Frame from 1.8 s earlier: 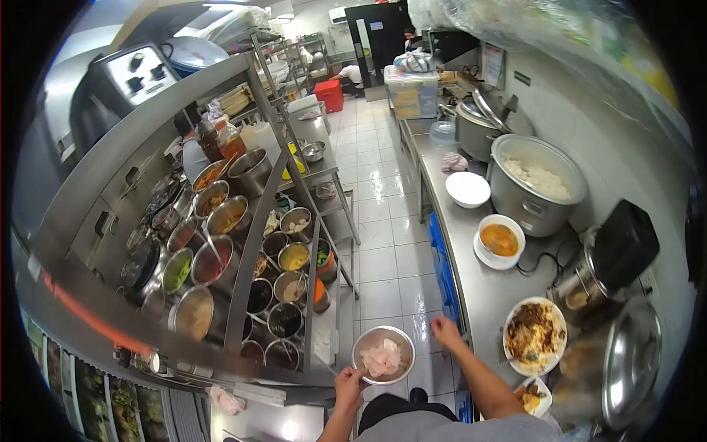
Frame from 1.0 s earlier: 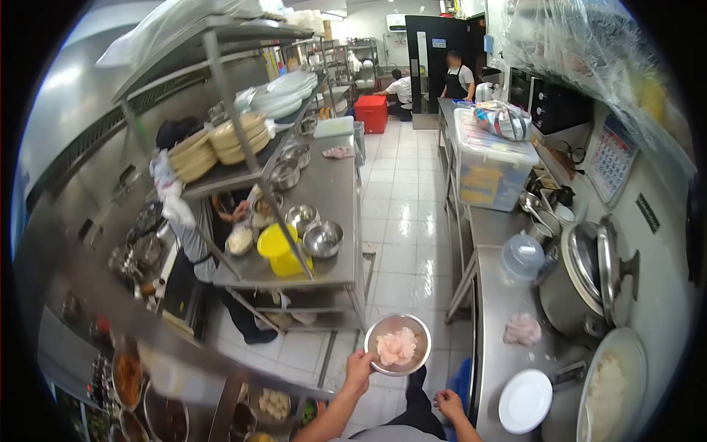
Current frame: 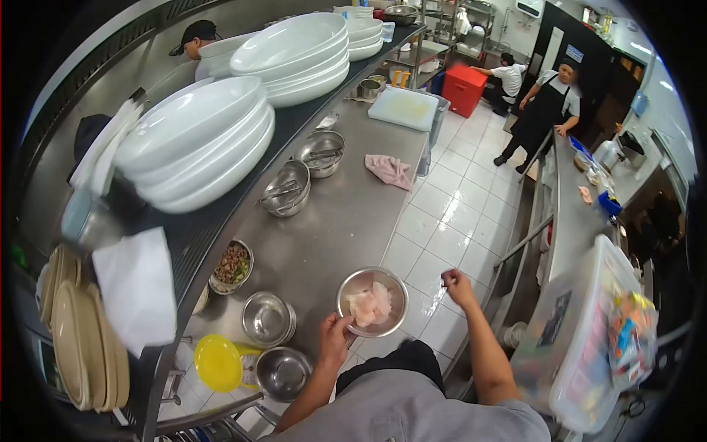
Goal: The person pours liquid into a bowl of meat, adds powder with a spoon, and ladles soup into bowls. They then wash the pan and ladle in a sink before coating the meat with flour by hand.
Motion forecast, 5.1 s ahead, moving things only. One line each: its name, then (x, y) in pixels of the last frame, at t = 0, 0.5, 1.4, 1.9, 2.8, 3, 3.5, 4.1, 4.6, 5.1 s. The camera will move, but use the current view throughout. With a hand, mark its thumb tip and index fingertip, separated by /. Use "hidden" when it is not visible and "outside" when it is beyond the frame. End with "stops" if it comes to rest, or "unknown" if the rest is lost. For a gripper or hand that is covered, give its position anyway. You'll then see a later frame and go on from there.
steel bowl of raw meat: (372, 302) (349, 202) (341, 165) (316, 143) (336, 135) (336, 134) (334, 131) (332, 130) (330, 130) (319, 131)
steel pot of yellow liquid: hidden hidden (276, 146) (255, 124) (269, 122) (266, 123) (268, 118) (265, 117) (274, 116) (263, 129)
left hand: (350, 318)/(346, 319) (344, 219)/(343, 225) (351, 171)/(357, 174) (322, 150)/(326, 153) (345, 141)/(347, 141) (344, 140)/(349, 142) (341, 137)/(346, 139) (339, 136)/(344, 138) (337, 136)/(342, 138) (328, 139)/(332, 141)
right hand: (445, 274)/(443, 276) (364, 128)/(360, 129) (287, 132)/(289, 138) (278, 103)/(278, 108) (309, 89)/(310, 92) (302, 91)/(301, 89) (307, 87)/(305, 86) (299, 86)/(295, 84) (306, 87)/(304, 92) (284, 104)/(283, 110)

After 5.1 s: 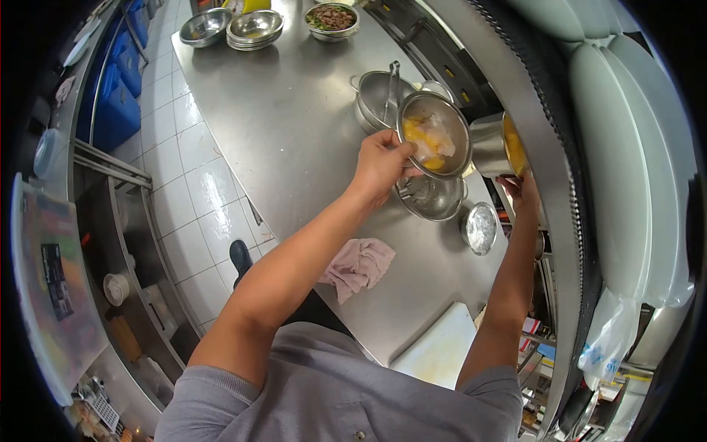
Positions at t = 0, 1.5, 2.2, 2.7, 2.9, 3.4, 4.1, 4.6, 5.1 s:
steel bowl of raw meat: (434, 135) (390, 397) outside (488, 425) (501, 412) (528, 358) (553, 304) (571, 273) (578, 253)
left hand: (415, 146)/(408, 151) (382, 390)/(381, 386) outside (484, 423)/(484, 422) (497, 410)/(497, 410) (523, 359)/(522, 359) (551, 307)/(551, 306) (569, 277)/(570, 277) (577, 256)/(577, 255)
right hand: (521, 173)/(513, 170) (423, 439)/(426, 435) outside outside outside (526, 379)/(527, 376) (529, 328)/(526, 328) (581, 274)/(580, 272) (587, 245)/(586, 243)

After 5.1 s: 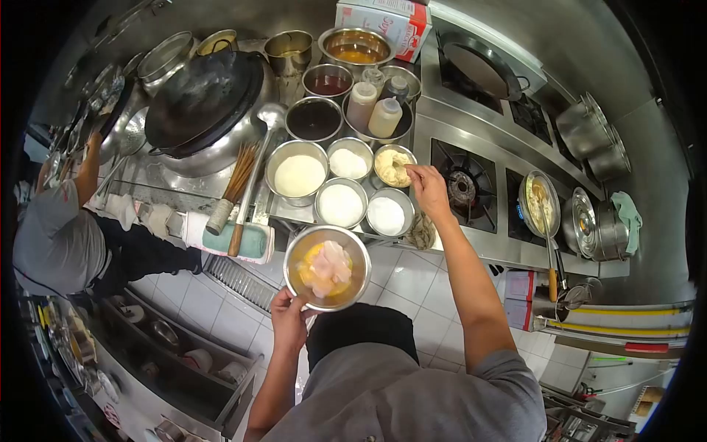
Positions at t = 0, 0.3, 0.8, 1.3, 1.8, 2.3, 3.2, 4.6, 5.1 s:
steel bowl of raw meat: (327, 269) (323, 240) (324, 216) (317, 201) (308, 196) (287, 212) (313, 216) (511, 294) (515, 395)
small metal spoon: (403, 166) (412, 162) (418, 165) (418, 168) (354, 182) (362, 205) (402, 171) hidden hidden
left hand: (304, 295)/(303, 293) (300, 266)/(298, 267) (303, 242)/(304, 241) (301, 228)/(301, 231) (293, 219)/(292, 225) (272, 236)/(272, 245) (290, 243)/(288, 241) (508, 290)/(507, 287) (527, 382)/(525, 379)
right hand: (411, 173)/(410, 168) (423, 166)/(422, 165) (438, 165)/(432, 167) (439, 168)/(431, 169) (400, 184)/(391, 184) (383, 202)/(377, 206) (405, 171)/(402, 172) (535, 314)/(519, 316) (502, 412)/(500, 414)

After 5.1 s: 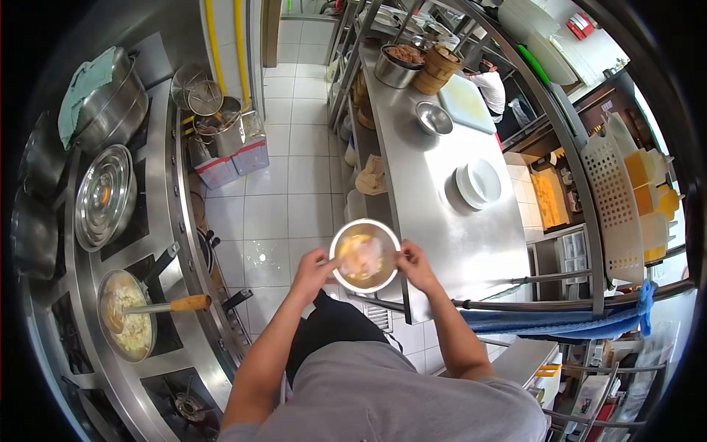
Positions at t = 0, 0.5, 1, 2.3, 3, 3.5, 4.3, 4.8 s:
steel bowl of raw meat: (365, 256) (439, 255) hidden hidden hidden hidden hidden hidden
long ladle with wooden handle: (152, 308) (152, 308) (152, 308) (125, 264) (118, 276) (126, 277) (114, 267) (128, 283)
left hand: (341, 260)/(337, 262) (285, 305)/(283, 304) (232, 363)/(232, 359) (345, 366)/(348, 367) (311, 382)/(314, 382) (308, 372)/(309, 373) (144, 274)/(151, 260) (163, 306)/(177, 303)
right hand: (395, 254)/(398, 257) (453, 268)/(449, 270) (201, 271)/(210, 282) (141, 255)/(144, 246) (142, 267)/(141, 255) (135, 268)/(140, 261) (132, 241)/(130, 234) (137, 265)/(146, 262)

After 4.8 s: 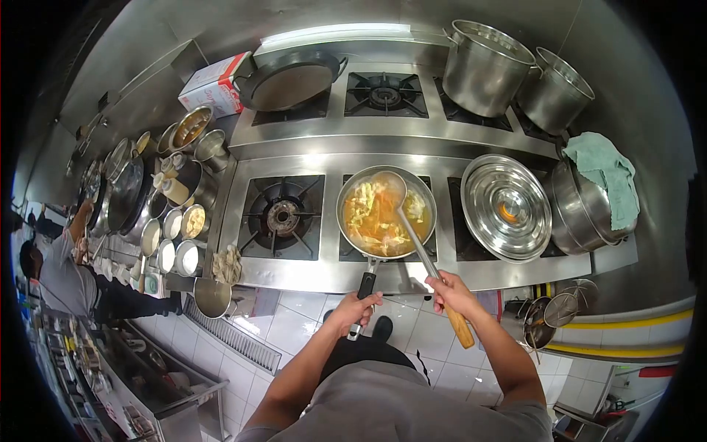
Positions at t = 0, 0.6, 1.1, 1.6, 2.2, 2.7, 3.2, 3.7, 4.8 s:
long ladle with wooden handle: (418, 245) (412, 261) (397, 289) (346, 336) (423, 437) outside outside outside outside
frying pan with black handle: (386, 212) (379, 214) (377, 217) (389, 260) (451, 370) (475, 432) outside outside outside
left hand: (382, 294)/(379, 305) (345, 291)/(338, 292) (321, 287)/(314, 282) (303, 319)/(298, 310) (345, 401)/(344, 392) outside outside outside outside
right hand: (429, 280)/(429, 286) (403, 309)/(410, 309) (371, 326)/(375, 335) (322, 367)/(315, 367) outside outside outside outside outside

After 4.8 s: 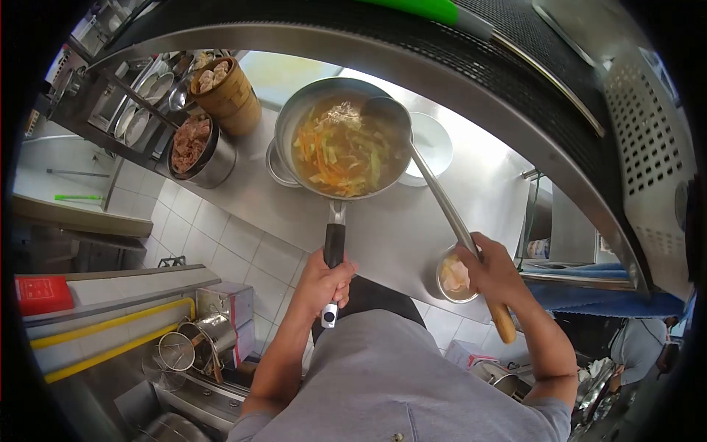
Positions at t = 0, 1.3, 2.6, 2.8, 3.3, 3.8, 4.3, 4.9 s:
long ladle with wooden handle: (440, 199) (450, 183) (453, 214) (451, 222) (454, 220) (463, 223) (463, 213) (474, 211)
frying pan with black handle: (344, 139) (354, 126) (347, 135) (351, 136) (363, 142) (374, 150) (373, 137) (368, 128)
left hand: (357, 264)/(344, 264) (363, 237)/(348, 236) (345, 223)/(335, 221) (349, 221)/(335, 220) (362, 219)/(350, 218) (378, 215)/(364, 212) (374, 213)/(363, 211) (366, 212)/(354, 212)
right hand: (461, 252)/(466, 251) (491, 230)/(472, 243) (449, 240)/(448, 249) (445, 252)/(451, 252) (447, 251)/(452, 251) (458, 247)/(463, 245) (457, 248)/(462, 245) (468, 251)/(470, 247)

